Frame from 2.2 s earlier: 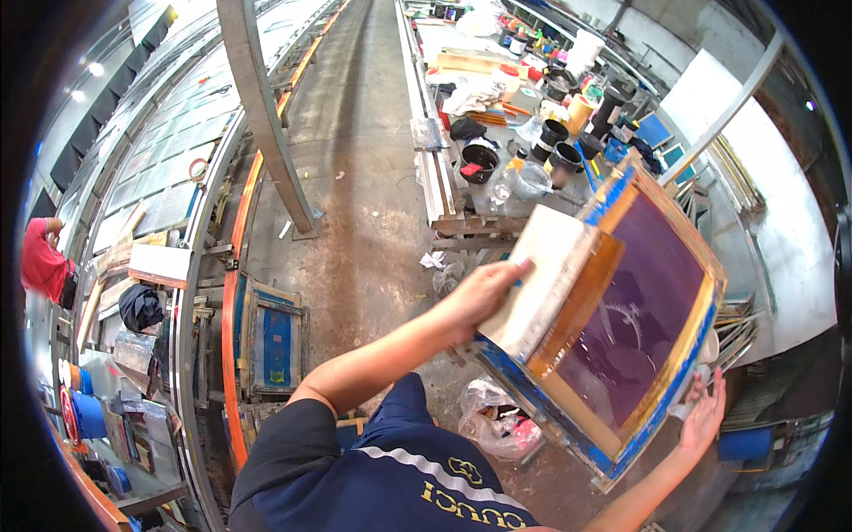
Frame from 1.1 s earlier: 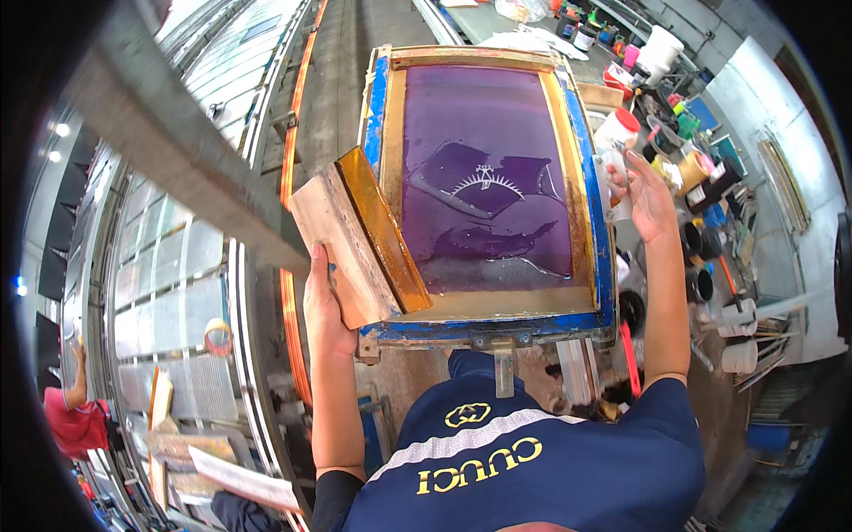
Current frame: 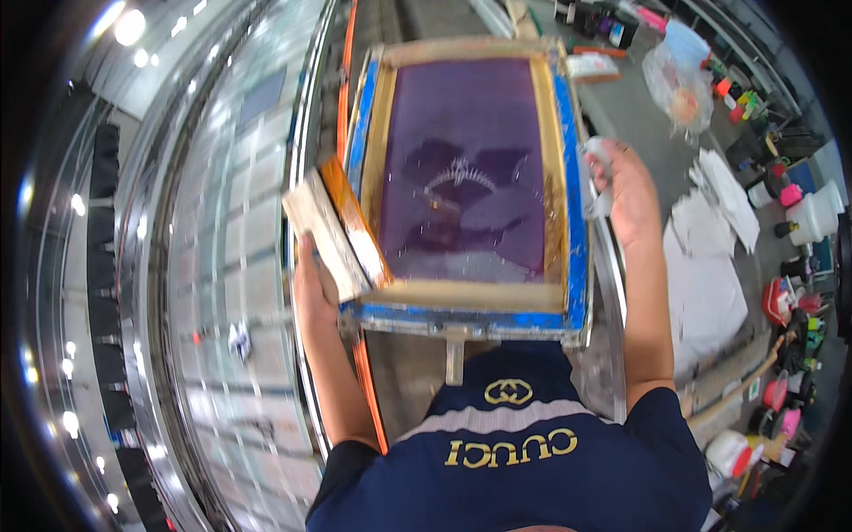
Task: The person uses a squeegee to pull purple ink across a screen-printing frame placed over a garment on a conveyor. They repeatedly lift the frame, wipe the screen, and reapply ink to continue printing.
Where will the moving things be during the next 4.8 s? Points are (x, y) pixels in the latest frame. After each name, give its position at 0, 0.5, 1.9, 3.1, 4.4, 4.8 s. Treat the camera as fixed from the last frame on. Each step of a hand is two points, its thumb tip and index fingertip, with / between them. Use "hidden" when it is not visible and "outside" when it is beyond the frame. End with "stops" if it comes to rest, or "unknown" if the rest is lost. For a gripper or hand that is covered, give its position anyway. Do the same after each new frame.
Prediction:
purple printing screen with blue-taped wooden frame: (463, 184) (369, 67) outside outside outside outside
wooden squeegee with orange blade: (335, 229) (283, 135) (320, 3) outside outside outside
left hand: (300, 238)/(316, 229) (261, 137)/(270, 145) outside/(314, 9) outside outside outside
right hand: (605, 145)/(599, 143) (442, 17)/(441, 19) outside outside outside outside

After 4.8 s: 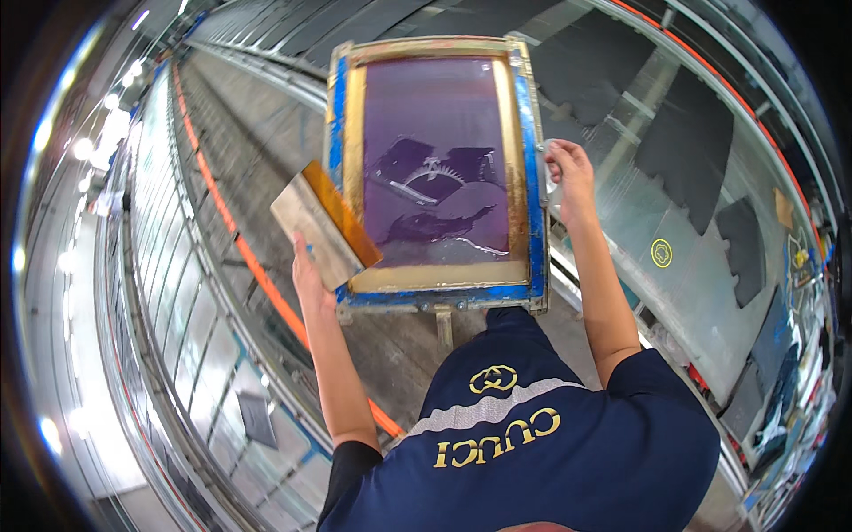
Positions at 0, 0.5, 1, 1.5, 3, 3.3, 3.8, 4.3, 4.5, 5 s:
purple printing screen with blue-taped wooden frame: (437, 170) (549, 115) (550, 114) (547, 123) (550, 117) stops
wooden squeegee with orange blade: (325, 226) (479, 100) (488, 125) (518, 111) (543, 132) (541, 151) (521, 125) (497, 157) (497, 131) (516, 158)
left hand: (300, 225)/(318, 221) (460, 86)/(470, 104) (470, 107)/(480, 128) (492, 113)/(501, 109) (539, 145)/(532, 132) (534, 159)/(528, 145) (509, 130)/(510, 115) (470, 143)/(498, 144) (471, 125)/(485, 118) (499, 144)/(513, 148)
right hand: (555, 134)/(554, 132) (630, 157)/(637, 160) (632, 187)/(646, 190) (618, 165)/(633, 177) (613, 147)/(625, 159) (614, 146)/(624, 158) (612, 144)/(625, 158) (617, 146)/(628, 159) (617, 146)/(627, 158) (610, 154)/(631, 163)

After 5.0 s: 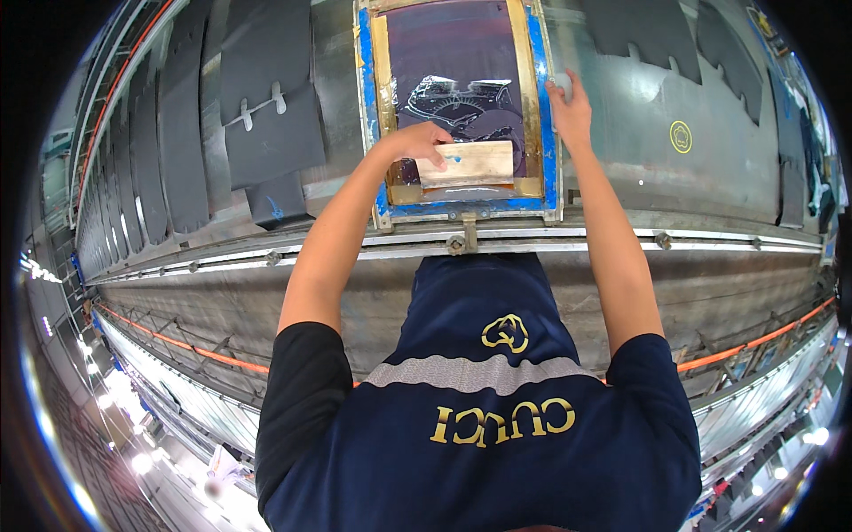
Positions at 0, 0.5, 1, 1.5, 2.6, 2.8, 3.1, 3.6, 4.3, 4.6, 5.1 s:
purple printing screen with blue-taped wooden frame: (455, 96) (455, 96) (455, 96) (455, 96) (455, 96) (458, 95) (456, 93) (299, 123) (278, 137) stops
wooden squeegee with orange blade: (466, 162) (466, 68) (472, 137) (468, 141) (469, 156) (485, 145) (482, 185) (314, 194) (289, 231) (285, 178) (282, 137)
left hand: (442, 168)/(452, 151) (431, 85)/(442, 66) (429, 149)/(448, 126) (434, 155)/(447, 134) (434, 171)/(446, 151) (459, 172)/(472, 149) (444, 202)/(463, 178) (297, 213)/(300, 192) (273, 245)/(279, 223) (270, 193)/(275, 175) (266, 152)/(273, 135)
right hand: (548, 83)/(572, 70) (505, 78)/(497, 58) (517, 152)/(503, 126) (514, 160)/(504, 137) (543, 131)/(553, 113) (560, 83)/(566, 75) (563, 60)/(562, 56) (388, 73)/(390, 71) (359, 95)/(363, 91) (353, 98)/(360, 90) (309, 142)/(298, 125)

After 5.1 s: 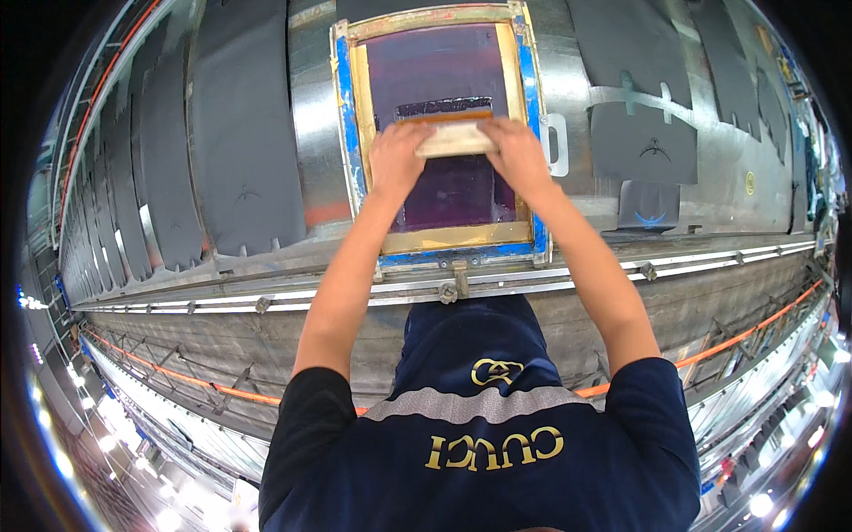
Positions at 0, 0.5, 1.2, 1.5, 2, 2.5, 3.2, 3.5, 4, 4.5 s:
purple printing screen with blue-taped wooden frame: (441, 133) (441, 133) (445, 131) (444, 130) (269, 165) (267, 175) stops
wooden squeegee with orange blade: (450, 137) (448, 115) (456, 203) (452, 219) (282, 241) (276, 265) (261, 204) (252, 184) (270, 230) (271, 237)
left hand: (415, 152)/(434, 131) (414, 125)/(423, 111) (426, 220)/(437, 199) (420, 242)/(430, 216) (270, 259)/(270, 239) (263, 271)/(267, 257) (250, 214)/(254, 201) (240, 196)/(243, 182) (258, 240)/(261, 226) (262, 251)/(262, 231)
right hand: (494, 152)/(483, 128) (491, 124)/(482, 107) (550, 119)/(555, 111) (558, 98)/(556, 93) (353, 126)/(355, 123) (339, 135)/(346, 130) (288, 216)/(275, 197) (280, 189)/(264, 173) (294, 241)/(286, 222) (343, 124)/(347, 117)

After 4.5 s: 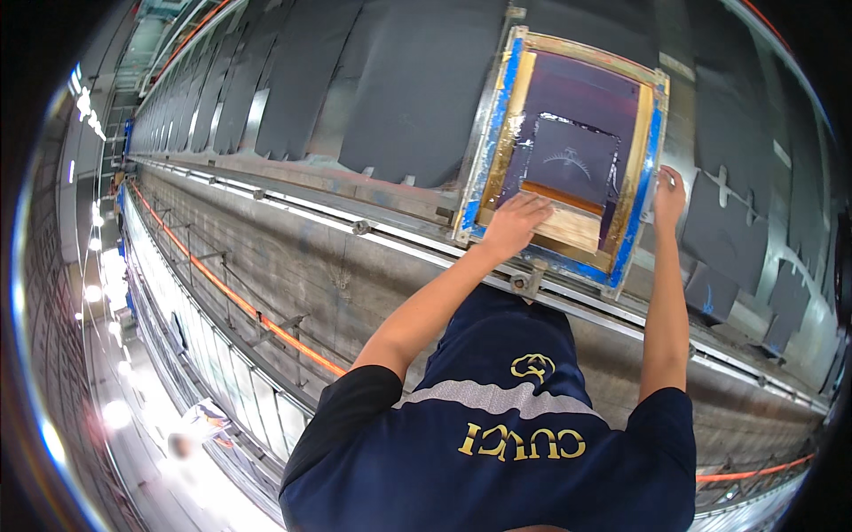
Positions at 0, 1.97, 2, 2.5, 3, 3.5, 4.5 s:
purple printing screen with blue-taped wooden frame: (570, 154) (404, 109) (404, 109) (404, 109) (404, 109) (403, 109) (412, 118)
wooden squeegee with orange blade: (559, 219) (418, 125) (415, 132) (423, 99) (404, 164) (394, 171) (378, 196)
left hand: (531, 225)/(553, 207) (393, 129)/(406, 117) (390, 138)/(404, 125) (397, 104)/(411, 93) (377, 171)/(391, 157) (373, 185)/(384, 164) (356, 206)/(370, 187)
right hand: (666, 171)/(665, 166) (442, 142)/(441, 126) (440, 151)/(438, 134) (449, 113)/(447, 99) (462, 146)/(480, 130) (510, 103)/(515, 101) (497, 121)/(500, 117)

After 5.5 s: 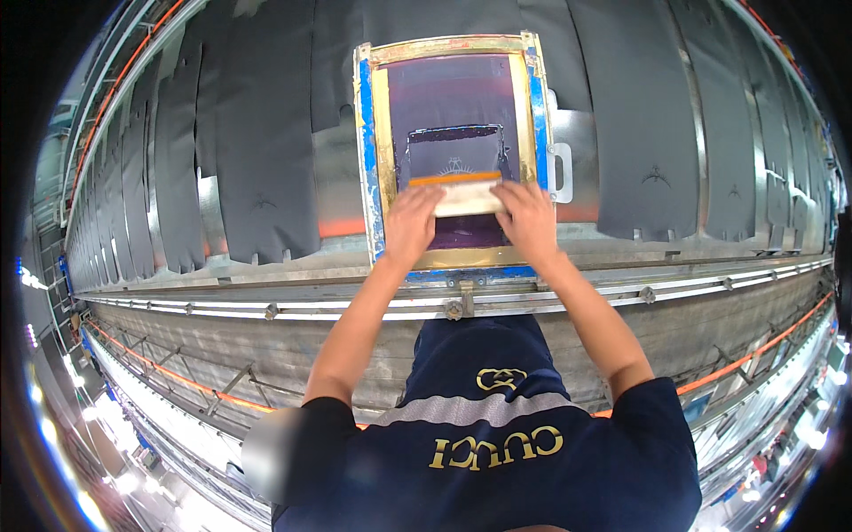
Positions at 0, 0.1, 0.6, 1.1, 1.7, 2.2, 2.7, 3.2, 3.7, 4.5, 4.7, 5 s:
purple printing screen with blue-taped wooden frame: (454, 157) (454, 157) (454, 157) (454, 157) (453, 152) (455, 156) (461, 152) (385, 152) (285, 191) (277, 194) stops
wooden squeegee with orange blade: (461, 194) (456, 163) (462, 198) (460, 213) (460, 217) (462, 216) (468, 212) (400, 222) (285, 242) (280, 208) (270, 176) (279, 234)
left hand: (425, 211)/(441, 191) (422, 182)/(437, 162) (429, 212)/(446, 193) (430, 230)/(444, 211) (433, 234)/(448, 211) (436, 231)/(450, 210) (441, 229)/(453, 206) (370, 247)/(376, 222) (271, 259)/(272, 240) (264, 223)/(267, 208) (256, 192)/(261, 175) (267, 241)/(270, 228)
right hand: (501, 209)/(495, 188) (500, 178)/(491, 158) (504, 215)/(497, 195) (532, 186)/(543, 164) (553, 138)/(551, 127) (555, 135)/(553, 125) (560, 126)/(558, 119) (494, 101)/(492, 94) (356, 148)/(359, 143) (307, 179)/(314, 157) (293, 184)/(287, 164) (307, 244)/(296, 229)

